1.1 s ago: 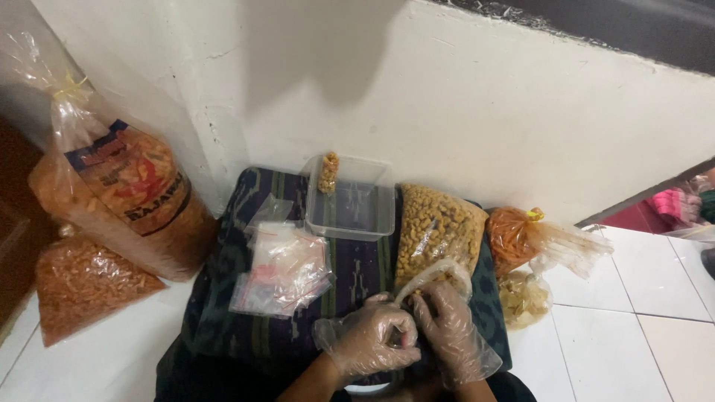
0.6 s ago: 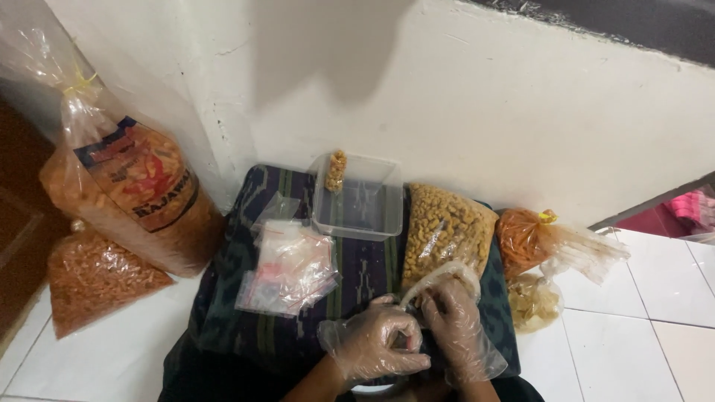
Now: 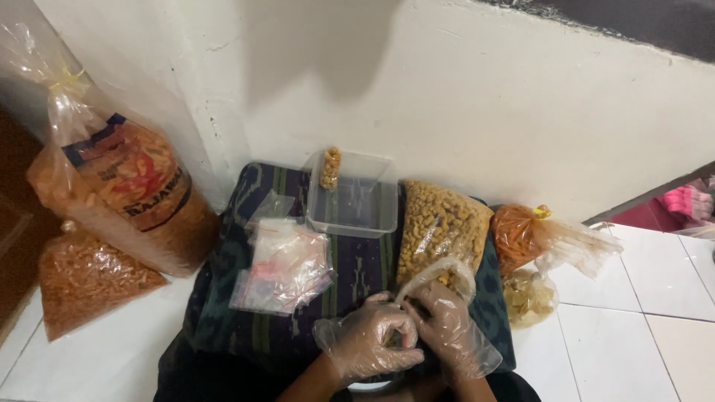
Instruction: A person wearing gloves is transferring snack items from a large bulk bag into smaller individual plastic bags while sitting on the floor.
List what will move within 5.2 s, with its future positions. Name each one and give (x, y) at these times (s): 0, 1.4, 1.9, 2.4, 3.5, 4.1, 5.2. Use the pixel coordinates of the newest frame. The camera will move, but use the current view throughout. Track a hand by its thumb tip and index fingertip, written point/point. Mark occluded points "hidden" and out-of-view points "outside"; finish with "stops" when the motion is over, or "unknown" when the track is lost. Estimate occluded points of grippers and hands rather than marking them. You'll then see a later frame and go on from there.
small clear plastic snack pouch: (393, 338) (391, 337) (390, 326) (392, 329) stops
left hand: (423, 354)/(403, 348) (419, 349)/(397, 346) (416, 336)/(402, 329) (419, 335)/(397, 334) (427, 323)/(411, 327) (426, 322)/(406, 326) (426, 329)/(408, 323)
right hand: (406, 302)/(409, 300) (415, 299)/(416, 292) (414, 299)/(415, 296) (413, 305)/(416, 298) (409, 301)/(416, 297) (420, 298)/(428, 292) (413, 324)/(416, 317)

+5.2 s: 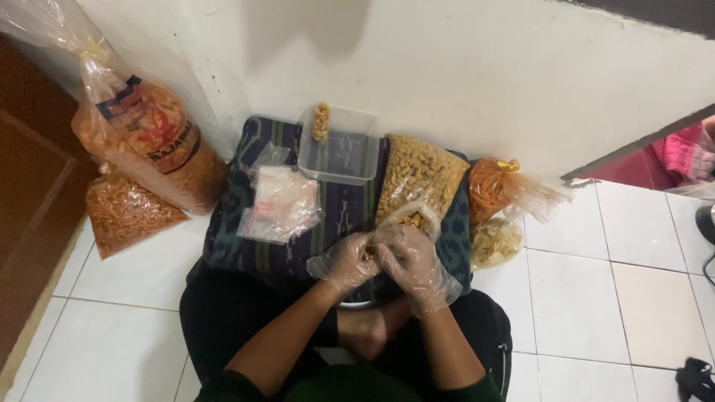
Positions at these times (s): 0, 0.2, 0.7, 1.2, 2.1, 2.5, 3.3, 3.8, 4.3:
right hand: (370, 246)/(374, 242) (392, 231)/(395, 231) (386, 236)/(391, 228) (387, 236)/(389, 229) (388, 237)/(391, 231) (387, 235)/(388, 227) (394, 237)/(388, 230) stops

